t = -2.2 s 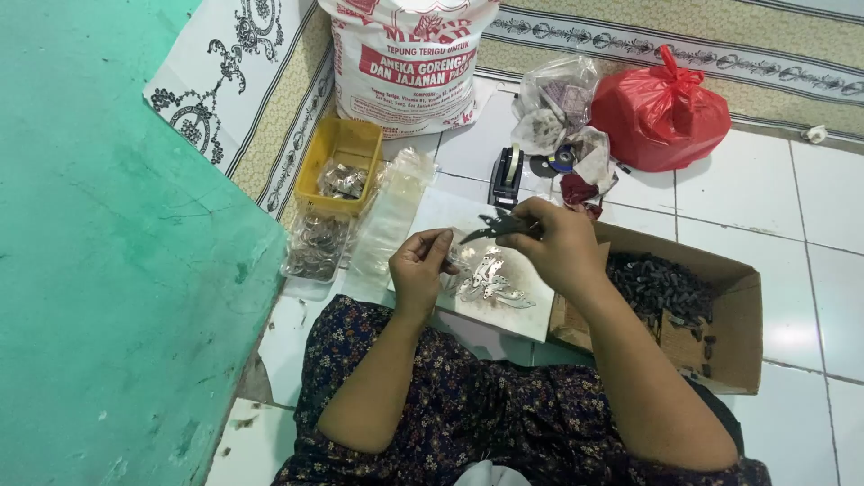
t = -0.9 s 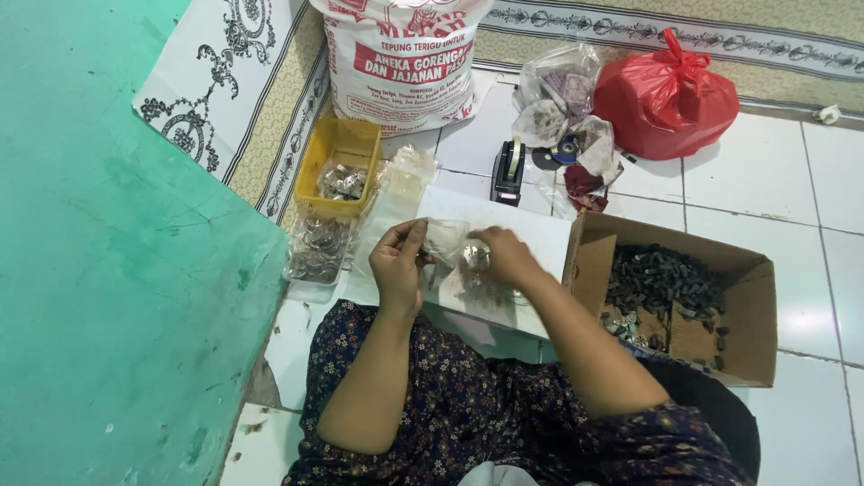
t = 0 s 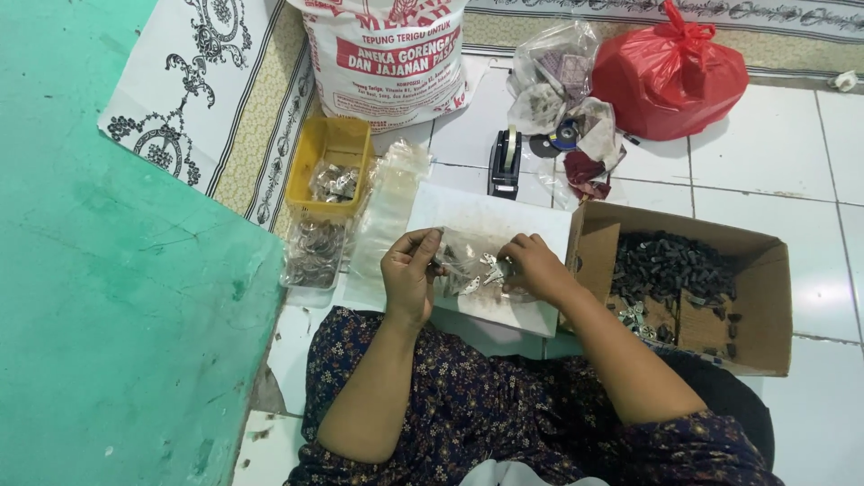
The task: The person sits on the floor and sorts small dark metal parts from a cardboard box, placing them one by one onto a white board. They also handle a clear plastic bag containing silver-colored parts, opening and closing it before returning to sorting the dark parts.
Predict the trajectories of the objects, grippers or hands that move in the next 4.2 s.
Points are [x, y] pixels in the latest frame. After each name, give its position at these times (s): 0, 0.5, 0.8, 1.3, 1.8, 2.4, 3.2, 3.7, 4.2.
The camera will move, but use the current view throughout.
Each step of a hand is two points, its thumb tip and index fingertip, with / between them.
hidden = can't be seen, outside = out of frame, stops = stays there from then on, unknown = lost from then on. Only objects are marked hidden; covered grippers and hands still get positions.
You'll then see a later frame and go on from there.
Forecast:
flat silver metal parts: [486, 274] [486, 275] [489, 278] [500, 301] [500, 301] [500, 301] [475, 275] [479, 278] [496, 286]
left hand: [436, 231]/[438, 235] [436, 233]/[437, 236] [436, 235]/[437, 237] [447, 232]/[446, 232] [453, 212]/[453, 215] [444, 215]/[442, 217] [438, 221]/[438, 222] [444, 232]/[444, 234] [446, 241]/[444, 242]
right hand: [504, 289]/[501, 259] [504, 291]/[505, 262] [503, 293]/[503, 267] [510, 231]/[523, 219] [456, 226]/[467, 209] [509, 301]/[512, 261] [473, 288]/[471, 268] [481, 286]/[484, 268] [491, 273]/[494, 262]

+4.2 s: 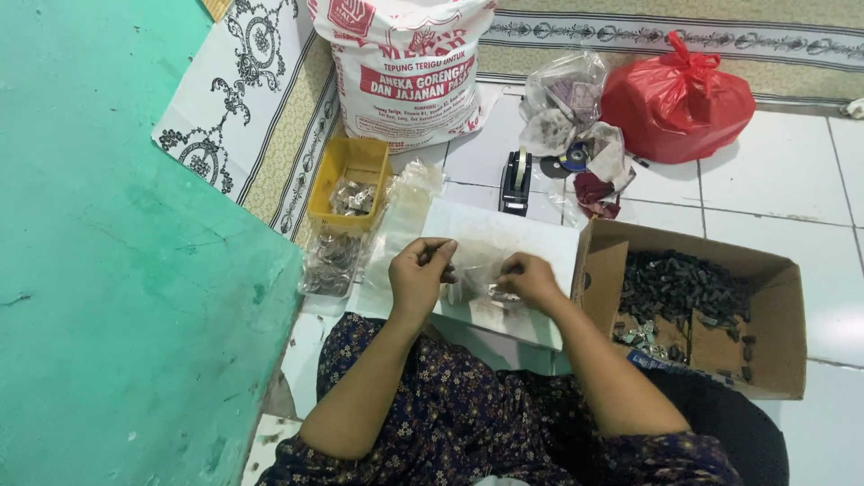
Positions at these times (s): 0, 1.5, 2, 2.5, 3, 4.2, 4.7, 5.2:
clear plastic bag for silver parts: [471, 271] [451, 266] [459, 271] [476, 269] [469, 276] [478, 272] [470, 270] [445, 265]
flat silver metal parts: [501, 290] [498, 294] [498, 294] [507, 233] [497, 299] [488, 231] [500, 295] [486, 284]
left hand: [454, 244]/[452, 245] [429, 232]/[428, 234] [430, 230]/[430, 232] [469, 240]/[467, 242] [461, 230]/[461, 232] [475, 238]/[473, 236] [454, 235]/[453, 233] [421, 236]/[423, 236]
right hand: [498, 282]/[502, 272] [503, 314]/[507, 291] [503, 311]/[506, 295] [504, 220]/[517, 210] [467, 252]/[471, 246] [485, 225]/[491, 222] [480, 257]/[473, 246] [485, 309]/[489, 287]

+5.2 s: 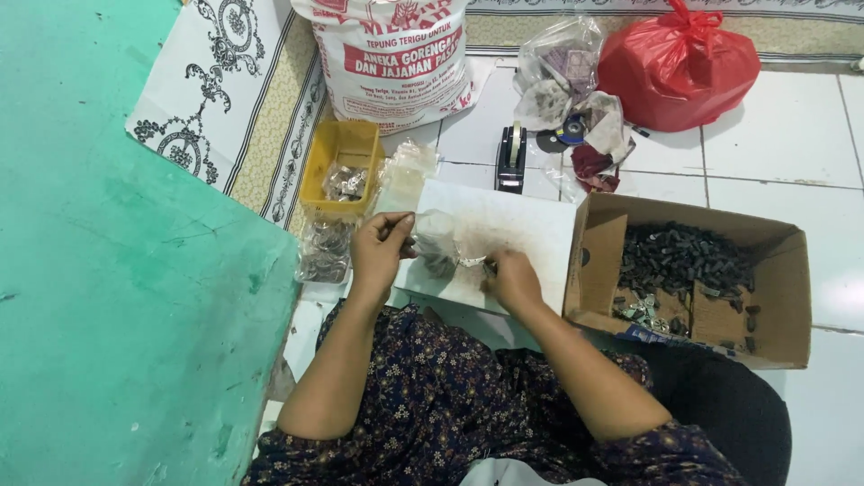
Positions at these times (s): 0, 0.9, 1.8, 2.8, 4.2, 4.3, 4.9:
clear plastic bag for silver parts: [436, 246] [442, 250] [460, 257] [475, 262] [513, 253] [518, 251] [524, 262]
left hand: [409, 217]/[412, 217] [415, 223]/[415, 221] [457, 224]/[457, 223] [473, 230]/[462, 212] [522, 307]/[523, 233] [521, 308]/[519, 238] [518, 294]/[521, 282]
right hand: [481, 289]/[486, 266] [484, 291]/[485, 282] [496, 280]/[497, 277] [491, 246]/[487, 230] [526, 221]/[524, 208] [539, 204]/[539, 193] [554, 198]/[558, 190]

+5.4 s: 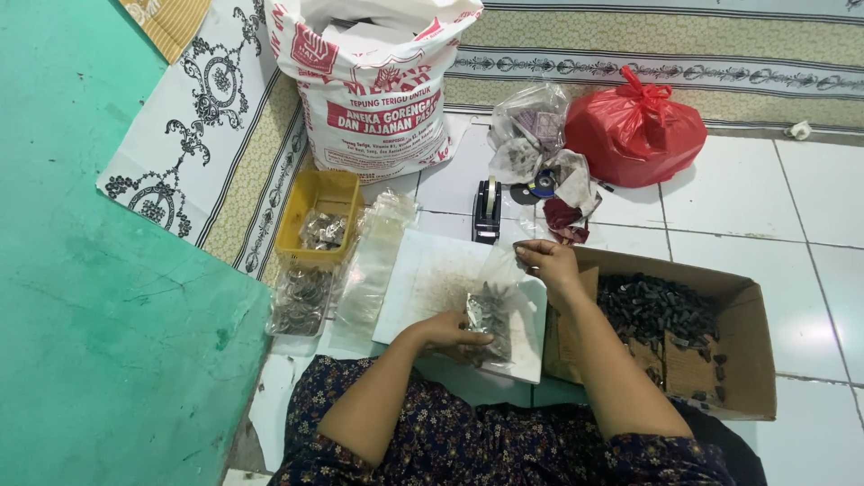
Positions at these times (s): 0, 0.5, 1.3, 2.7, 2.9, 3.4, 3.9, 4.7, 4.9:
left hand: [506, 348]/[479, 338] [480, 281]/[463, 268] [487, 267]/[483, 259] [483, 288]/[482, 271] [474, 290]/[479, 282] [479, 295]/[478, 276] stops
right hand: [513, 251]/[517, 244] [511, 240]/[514, 236] [494, 266]/[498, 255] [501, 290]/[501, 280] [511, 294]/[503, 288] [498, 286]/[505, 274] [495, 220]/[500, 221] [495, 238]/[510, 239] [494, 243]/[510, 242]

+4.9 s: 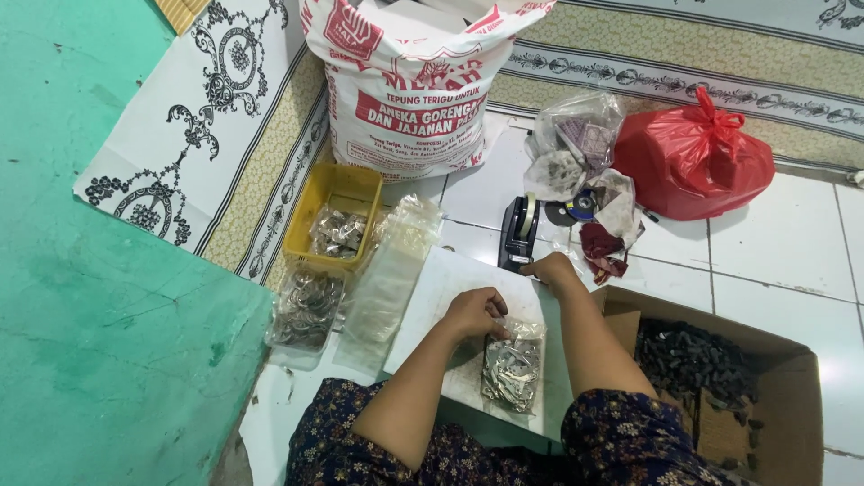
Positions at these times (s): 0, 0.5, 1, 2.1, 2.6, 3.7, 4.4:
clear plastic bag for silver parts: [512, 366] [512, 367] [512, 372] [521, 382] [540, 368] [529, 352] [533, 359]
left hand: [505, 338]/[503, 314] [507, 338]/[504, 314] [509, 337]/[506, 314] [524, 343]/[519, 324] [517, 342]/[516, 333] [519, 359]/[492, 324] [523, 360]/[489, 332]
right hand: [522, 271]/[539, 271] [543, 270]/[546, 274] [514, 339]/[517, 339] [531, 357]/[557, 337] [549, 365]/[555, 349] [535, 376]/[560, 333] [544, 355]/[572, 336]

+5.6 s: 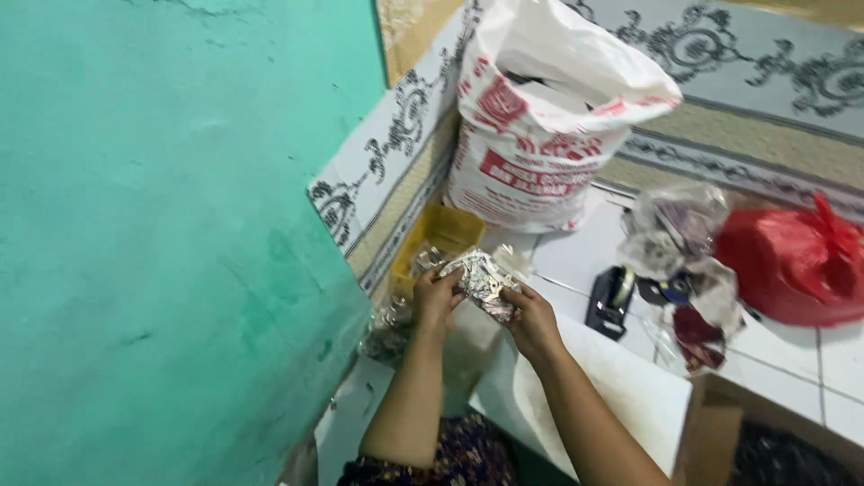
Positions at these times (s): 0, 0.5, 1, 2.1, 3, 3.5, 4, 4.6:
clear plastic bag for silver parts: [483, 282] [441, 237] [434, 256] [436, 271] stops
white board: [587, 398] [587, 398] [587, 398] [575, 405] [553, 392] stops
small dark metal parts: [783, 456] [783, 456] [783, 456] [783, 456] [784, 477] [775, 468] [760, 467] [758, 459]
left hand: [462, 268]/[443, 266] [425, 237]/[421, 228] [419, 252]/[422, 252] [567, 334]/[577, 317] outside/[787, 472] outside/[758, 461] [766, 472]/[764, 462] [763, 471]/[759, 454]
right hand: [498, 288]/[501, 276] [455, 247]/[467, 235] [444, 269]/[449, 273] [632, 378]/[632, 358] outside outside [766, 481]/[774, 470] [779, 484]/[789, 467]

